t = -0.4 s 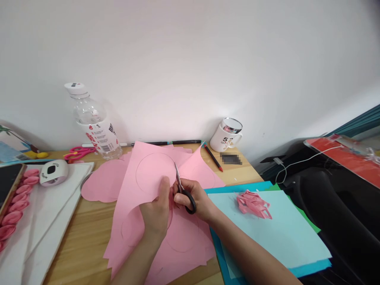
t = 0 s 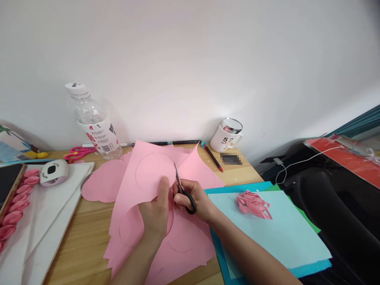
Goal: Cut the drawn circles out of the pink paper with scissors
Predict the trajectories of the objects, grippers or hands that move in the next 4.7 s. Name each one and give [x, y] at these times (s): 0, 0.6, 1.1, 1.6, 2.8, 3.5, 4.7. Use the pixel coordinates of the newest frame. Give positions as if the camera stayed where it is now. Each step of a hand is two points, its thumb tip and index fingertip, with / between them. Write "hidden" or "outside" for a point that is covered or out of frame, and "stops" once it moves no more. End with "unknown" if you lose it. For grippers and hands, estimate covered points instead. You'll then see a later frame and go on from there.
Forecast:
left hand: [164, 177]/[160, 173] [161, 177]/[152, 170] [170, 177]/[169, 183] [174, 179]/[172, 184] [170, 178]/[169, 184] [168, 178]/[169, 187] [172, 178]/[170, 182]

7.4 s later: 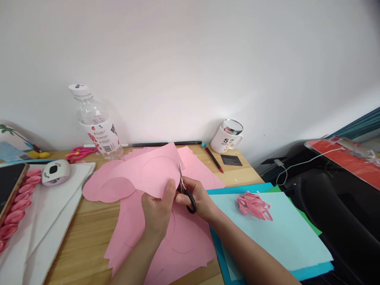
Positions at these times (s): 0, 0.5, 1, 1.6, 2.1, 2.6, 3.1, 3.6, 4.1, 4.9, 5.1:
left hand: [174, 181]/[174, 190] [172, 180]/[172, 188] [171, 179]/[166, 192] [169, 177]/[168, 185] [175, 180]/[172, 181] [175, 179]/[172, 181] [174, 180]/[171, 181] [173, 180]/[171, 181] [173, 179]/[171, 182] [169, 178]/[167, 183] [168, 178]/[166, 183]
right hand: [174, 201]/[177, 195] [174, 199]/[178, 195] [173, 197]/[179, 196] [172, 198]/[179, 198] [173, 205]/[180, 195] [174, 206]/[180, 197] [173, 204]/[178, 198] [173, 201]/[178, 198] [172, 199]/[179, 199] stops

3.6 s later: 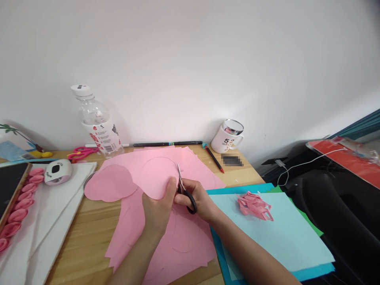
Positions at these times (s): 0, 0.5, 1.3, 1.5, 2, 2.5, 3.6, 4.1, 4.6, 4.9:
pink paper sheet with drawn circles: [156, 170] [155, 169] [153, 166] [153, 165] [151, 164] [158, 169] stops
left hand: [174, 180]/[171, 180] [174, 179]/[171, 182] [170, 177]/[168, 182] [168, 177]/[167, 182] [166, 175]/[166, 182] [177, 180]/[176, 183] [177, 181]/[175, 184] [175, 180]/[175, 188] [174, 178]/[172, 183] [175, 179]/[173, 181]

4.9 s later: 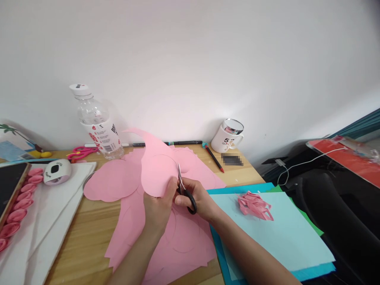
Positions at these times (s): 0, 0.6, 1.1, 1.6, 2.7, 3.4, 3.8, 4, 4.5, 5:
right hand: [175, 204]/[179, 196] [175, 203]/[183, 195] [174, 202]/[180, 196] [173, 198]/[181, 196] [174, 204]/[180, 195] [174, 200]/[179, 195] [175, 199]/[179, 196] [174, 198]/[180, 196] stops

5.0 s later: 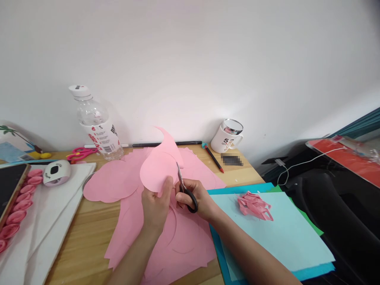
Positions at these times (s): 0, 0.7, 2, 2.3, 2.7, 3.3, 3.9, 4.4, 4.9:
pink paper sheet with drawn circles: [160, 165] [163, 172] [162, 171] [162, 170] [161, 169] [160, 169] [162, 174] stops
left hand: [171, 178]/[170, 182] [177, 180]/[176, 187] [175, 179]/[174, 182] [175, 178]/[174, 186] [173, 178]/[174, 187] [171, 176]/[170, 192] [177, 180]/[173, 179] stops

